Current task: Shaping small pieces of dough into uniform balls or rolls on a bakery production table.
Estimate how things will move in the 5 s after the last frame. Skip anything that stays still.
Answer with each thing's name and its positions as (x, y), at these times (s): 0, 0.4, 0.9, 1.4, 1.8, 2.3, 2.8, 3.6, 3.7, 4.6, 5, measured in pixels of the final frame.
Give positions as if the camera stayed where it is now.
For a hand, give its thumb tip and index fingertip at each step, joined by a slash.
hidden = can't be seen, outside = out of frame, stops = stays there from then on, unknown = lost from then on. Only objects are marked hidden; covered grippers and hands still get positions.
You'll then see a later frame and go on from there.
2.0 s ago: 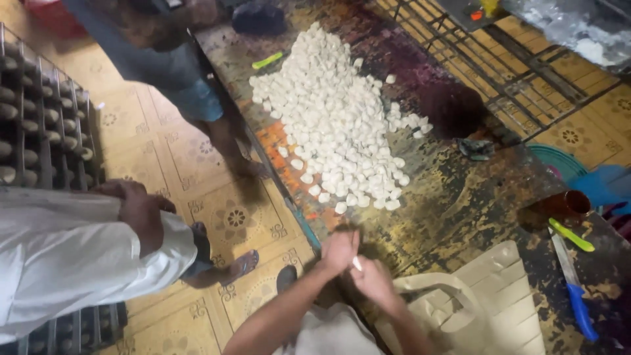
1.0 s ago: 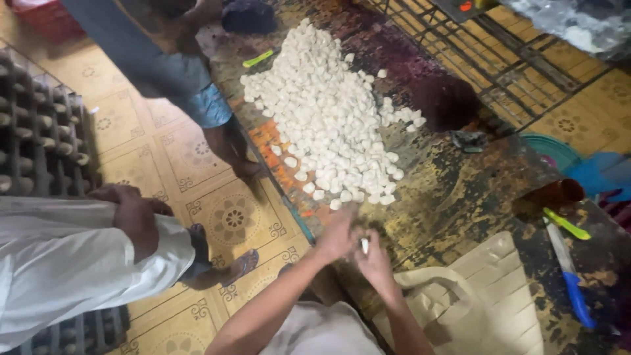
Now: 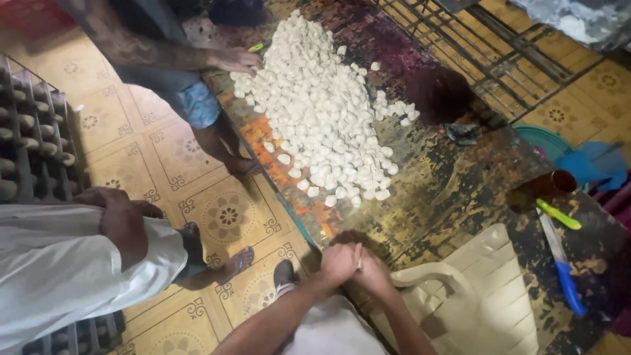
long dough strip: (430, 270) (430, 281) (429, 277) (422, 281) (427, 281) (426, 278) (426, 285) stops
left hand: (358, 242)/(353, 259) (358, 216)/(351, 197) (358, 236)/(352, 250) (358, 247)/(350, 258) (355, 208)/(352, 193) (347, 233)/(353, 246) (358, 257)/(356, 264) (360, 256)/(360, 262) (355, 243)/(357, 259) (353, 216)/(350, 230) (364, 261)/(360, 266)
right hand: (350, 264)/(354, 252) (345, 251)/(348, 244) (350, 256)/(353, 258) (348, 265)/(353, 257) (349, 253)/(352, 249) (356, 258)/(356, 240) (355, 270)/(359, 255) (361, 264)/(362, 260) (355, 253)/(358, 268) (348, 261)/(350, 265) (362, 265)/(358, 259)

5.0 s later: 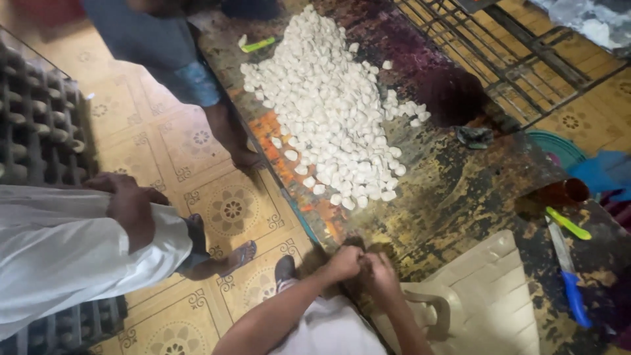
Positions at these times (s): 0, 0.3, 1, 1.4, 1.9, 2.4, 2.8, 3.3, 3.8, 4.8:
long dough strip: (428, 291) (424, 292) (426, 296) (426, 296) (421, 294) (418, 296) (410, 292) (406, 288) (407, 288) (373, 252)
left hand: (367, 261)/(363, 266) (369, 237)/(361, 254) (367, 263)/(372, 265) (367, 227)/(369, 235) (377, 255)/(370, 265) (376, 243)/(375, 228) (367, 240)/(366, 257) (363, 253)/(361, 256) (375, 213)/(370, 211) (374, 250)/(373, 250)
right hand: (365, 264)/(361, 258) (355, 266)/(357, 259) (365, 275)/(367, 256) (365, 265)/(366, 271) (369, 275)/(369, 265) (369, 256)/(376, 239) (366, 256)/(364, 268) (358, 265)/(365, 243) (370, 251)/(371, 250) (372, 254)/(373, 237)

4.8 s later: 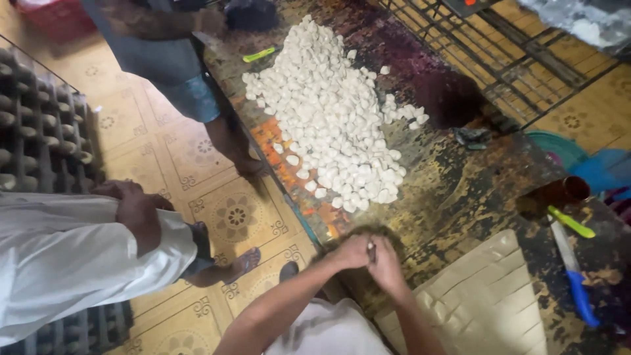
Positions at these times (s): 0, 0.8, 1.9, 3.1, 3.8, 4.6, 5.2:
long dough strip: (373, 251) hidden (372, 264) (379, 241) (371, 256) (370, 268) (367, 259)
left hand: (373, 249)/(373, 249) (381, 254)/(382, 244) (370, 243)/(365, 258) (378, 204)/(373, 178) (366, 218)/(364, 240) (373, 241)/(364, 261) (366, 257)/(365, 266)
right hand: (372, 254)/(372, 237) (366, 255)/(373, 240) (367, 257)/(368, 250) (369, 248)/(374, 238) (364, 263)/(364, 266) (364, 258)/(365, 261) (362, 269)/(365, 262)

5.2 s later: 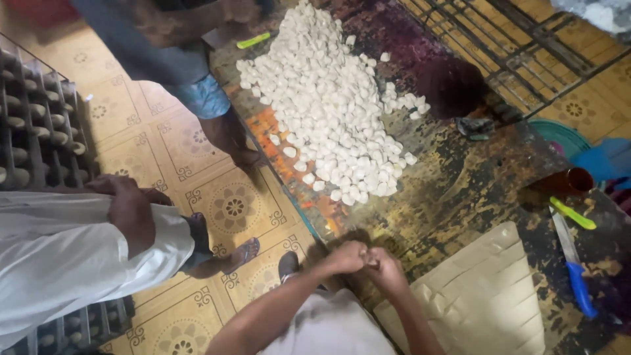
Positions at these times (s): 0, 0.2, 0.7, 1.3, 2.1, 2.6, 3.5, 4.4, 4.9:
long dough strip: (369, 256) (370, 259) (397, 240) hidden hidden hidden hidden hidden hidden
left hand: (368, 255)/(366, 263) (374, 239)/(369, 261) (389, 214)/(387, 186) (358, 245)/(351, 261) (346, 241)/(354, 239) (343, 235)/(354, 235) (346, 226)/(354, 229) (346, 220)/(356, 225) (420, 224)/(422, 221)
right hand: (364, 266)/(367, 259) (362, 253)/(369, 255) (379, 248)/(385, 236) (379, 243)/(393, 228) (371, 241)/(387, 229) (369, 235)/(385, 223) (371, 237)/(386, 224) (371, 238)/(389, 223) (419, 242)/(425, 234)

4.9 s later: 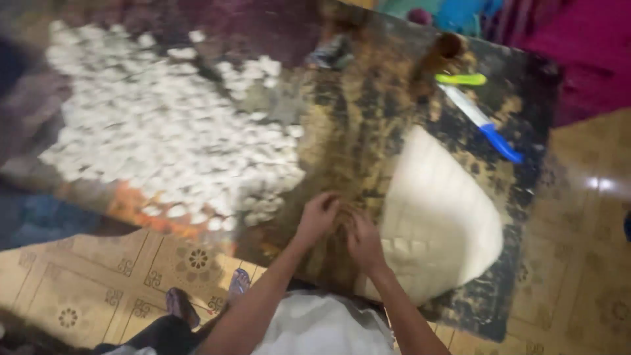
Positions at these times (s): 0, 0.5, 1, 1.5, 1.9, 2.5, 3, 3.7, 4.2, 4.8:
long dough strip: (390, 207) (399, 205) (378, 233) (300, 244) (288, 251) (316, 245) (310, 260) (318, 253) (323, 259) (324, 253)
left hand: (338, 201)/(339, 194) (437, 146)/(427, 130) (377, 226)/(366, 223) (254, 266)/(242, 248) (242, 273)/(239, 257) (236, 265)/(252, 281) (192, 267)/(207, 276) (221, 278)/(239, 295) (245, 299)/(232, 283) (212, 261)/(226, 269)
right hand: (346, 222)/(347, 208) (436, 165)/(442, 145) (409, 201)/(410, 171) (344, 251)/(353, 237) (331, 284)/(329, 270) (283, 275)/(285, 250) (233, 297)/(235, 290) (235, 291)/(245, 285) (242, 289)/(238, 270) (239, 299)/(247, 291)

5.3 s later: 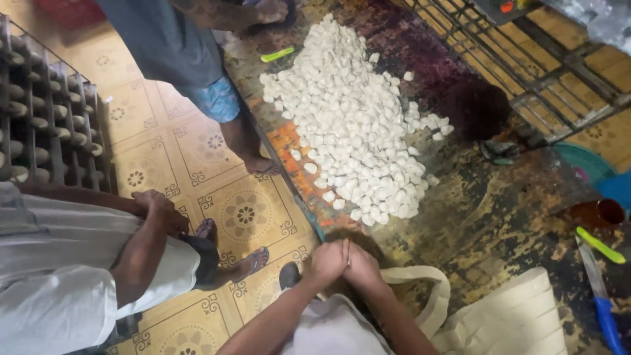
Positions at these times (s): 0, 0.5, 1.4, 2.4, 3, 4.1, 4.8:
long dough strip: (434, 275) (437, 284) (437, 284) (433, 286) (434, 289) (435, 305) (431, 309)
left hand: (346, 242)/(343, 260) (358, 231)/(355, 212) (360, 253)/(355, 255) (356, 235)/(349, 248) (363, 247)/(354, 261) (378, 216)/(372, 198) (379, 216)/(373, 198)
right hand: (338, 261)/(343, 250) (346, 247)/(349, 235) (346, 268)/(348, 248) (346, 259)/(349, 257) (351, 262)/(355, 255) (366, 253)/(371, 240) (360, 249)/(368, 247)

